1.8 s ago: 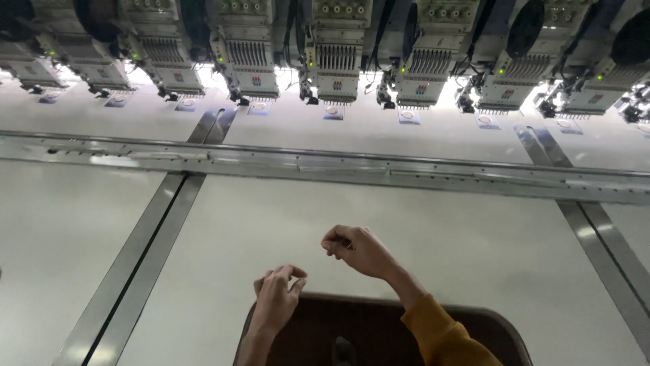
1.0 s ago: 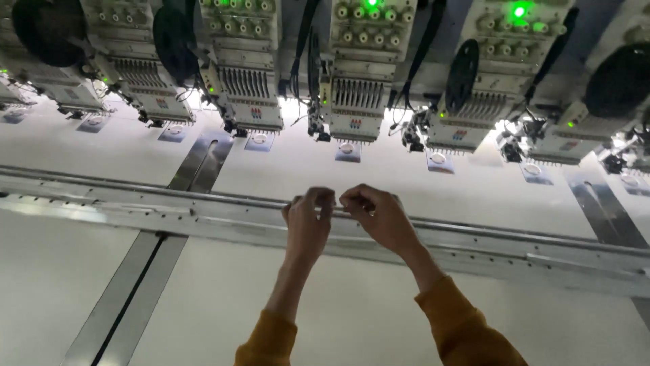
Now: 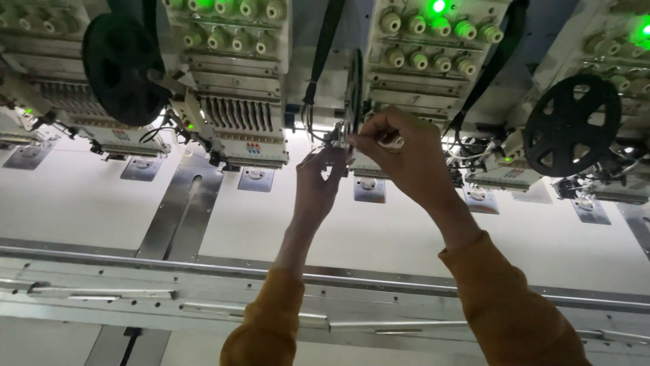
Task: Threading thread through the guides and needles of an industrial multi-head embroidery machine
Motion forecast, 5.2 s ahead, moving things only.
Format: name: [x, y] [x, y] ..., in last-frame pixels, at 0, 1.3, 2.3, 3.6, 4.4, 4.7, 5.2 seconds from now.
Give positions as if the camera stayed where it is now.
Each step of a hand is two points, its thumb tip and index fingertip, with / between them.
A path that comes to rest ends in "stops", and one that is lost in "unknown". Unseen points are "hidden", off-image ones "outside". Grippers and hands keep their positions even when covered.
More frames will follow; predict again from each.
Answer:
left hand: [349, 157]/[351, 156] [342, 155]/[347, 151] [342, 145]/[342, 145] [276, 180]/[277, 177] [289, 170]/[287, 165] [289, 178]/[285, 177] [288, 169]/[288, 165]
right hand: [352, 138]/[362, 134] [347, 137]/[350, 97] [342, 139]/[351, 96] [292, 187]/[289, 182] [298, 185]/[295, 180] stops

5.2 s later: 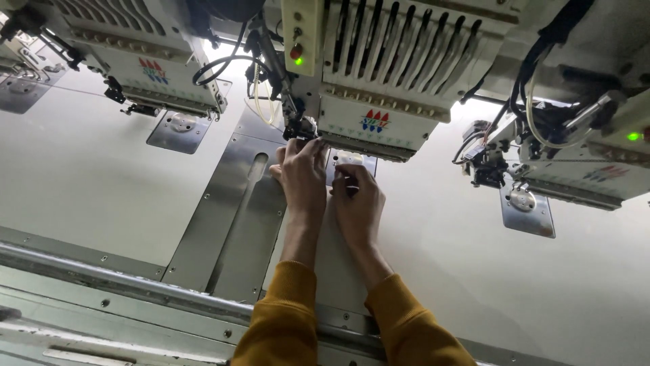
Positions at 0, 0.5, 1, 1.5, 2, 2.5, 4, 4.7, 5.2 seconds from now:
thin white thread: [333, 167] [335, 167] [332, 171] [325, 181] [322, 177] [324, 166] [333, 177] [333, 184] [345, 182]
left hand: [325, 147]/[325, 141] [326, 159]/[319, 156] [320, 180]/[324, 177] [327, 201]/[337, 202] [313, 185]/[323, 180] [323, 178]/[330, 174] [321, 172]/[324, 169] [322, 205]/[334, 197] [335, 194]/[340, 194]
right hand: [342, 174]/[337, 166] [343, 175]/[340, 166] [341, 170]/[337, 162] [327, 166]/[318, 166] [330, 145]/[321, 140] [325, 139]/[326, 139] [342, 178]/[362, 174] [345, 156]/[338, 162] [346, 145]/[340, 146]

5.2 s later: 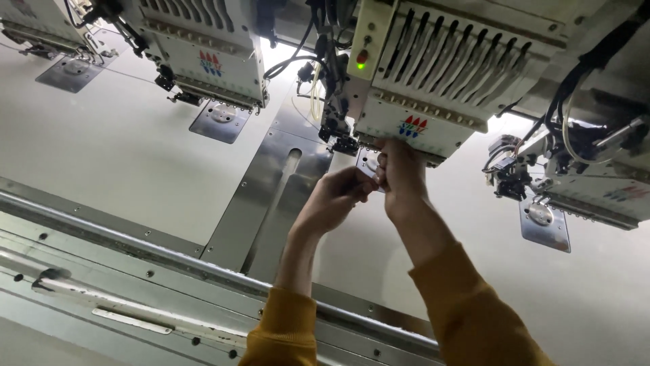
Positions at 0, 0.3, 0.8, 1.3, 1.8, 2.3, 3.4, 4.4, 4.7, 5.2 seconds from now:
thin white thread: [377, 179] [376, 178] [358, 169] [356, 168] [359, 176] [376, 189] [367, 180] [374, 176] [378, 203] [398, 184]
left hand: [368, 189]/[373, 190] [368, 195]/[375, 193] [343, 173]/[348, 169] [349, 166]/[351, 165] [358, 169]/[360, 171] [384, 202]/[384, 199] [354, 176]/[358, 176] [359, 166]/[363, 183] [381, 189]/[389, 191] [395, 190]/[396, 195]
right hand: [380, 145]/[373, 145] [383, 140]/[377, 148] [376, 169]/[387, 170] [363, 163]/[381, 168] [371, 186]/[385, 189] [376, 153]/[362, 159] [385, 184]/[379, 175] [392, 185]/[389, 177] [378, 223]/[375, 219] [399, 155]/[392, 156]

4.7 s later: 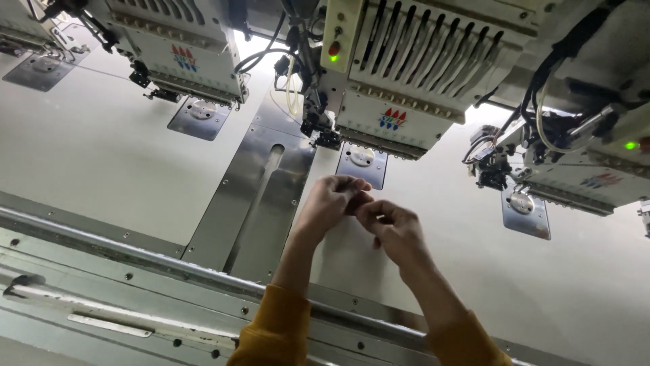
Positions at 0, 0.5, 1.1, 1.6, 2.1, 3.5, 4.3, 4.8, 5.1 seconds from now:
thin white thread: [363, 198] [381, 179] [377, 174] [356, 167] [353, 162] [358, 171] [355, 161] [354, 166] [364, 176]
left hand: [365, 185]/[373, 187] [377, 185]/[378, 190] [373, 187]/[380, 192] [343, 168]/[351, 171] [339, 164]/[346, 165] [355, 180]/[360, 173] [336, 164]/[347, 164] [333, 167]/[344, 165] [363, 173]/[370, 189]
right hand: [362, 218]/[359, 215] [381, 150]/[375, 151] [377, 159]/[375, 153] [370, 161]/[374, 160] [362, 152]/[373, 163] [357, 133]/[359, 140] [377, 163]/[387, 163] [372, 173]/[365, 170] [344, 254]/[328, 257]

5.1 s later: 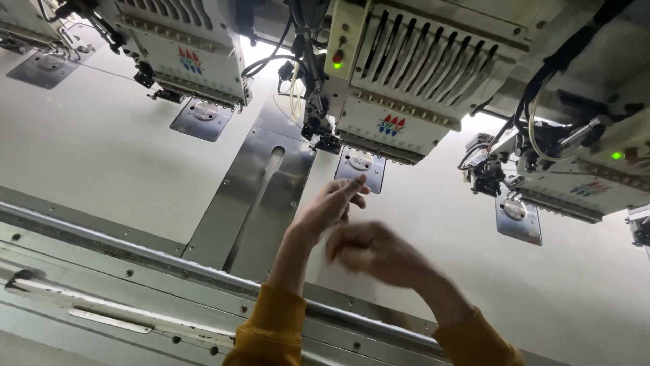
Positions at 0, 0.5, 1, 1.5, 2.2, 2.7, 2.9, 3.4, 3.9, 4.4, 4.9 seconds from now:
thin white thread: [363, 181] [370, 189] [377, 179] [373, 179] [312, 134] [310, 123] [310, 122] [287, 128] [298, 126] [292, 117] [289, 116]
left hand: [361, 178]/[367, 194] [367, 202]/[382, 192] [362, 195]/[376, 191] [359, 190]/[369, 190] [308, 138]/[319, 137] [313, 128]/[315, 129] [309, 129]/[309, 130] [288, 140]/[292, 137] [306, 134]/[304, 134] [293, 121]/[299, 121] [292, 122]/[294, 120]
right hand: [342, 257]/[326, 260] [373, 167]/[363, 169] [382, 155]/[379, 156] [374, 153]/[370, 149] [320, 124]/[312, 125] [306, 113]/[308, 130] [305, 112]/[309, 127] [313, 118]/[310, 123] [308, 111]/[308, 124] [297, 96]/[297, 108] [285, 86]/[297, 103]

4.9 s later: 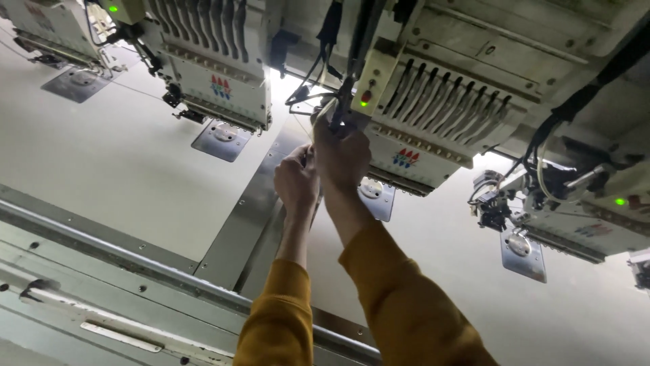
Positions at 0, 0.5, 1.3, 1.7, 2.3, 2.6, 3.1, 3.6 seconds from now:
black spoked reel: [365, 30] [365, 30] outside outside outside outside outside outside
left hand: [312, 149]/[313, 147] [310, 151]/[310, 149] [239, 58]/[228, 53] [209, 41]/[223, 58] [188, 31]/[214, 70] [198, 45]/[215, 53] [184, 70]/[198, 97] [293, 303]/[323, 365]
right hand: [313, 117]/[320, 132] [320, 122]/[323, 138] outside outside outside outside outside [307, 343]/outside

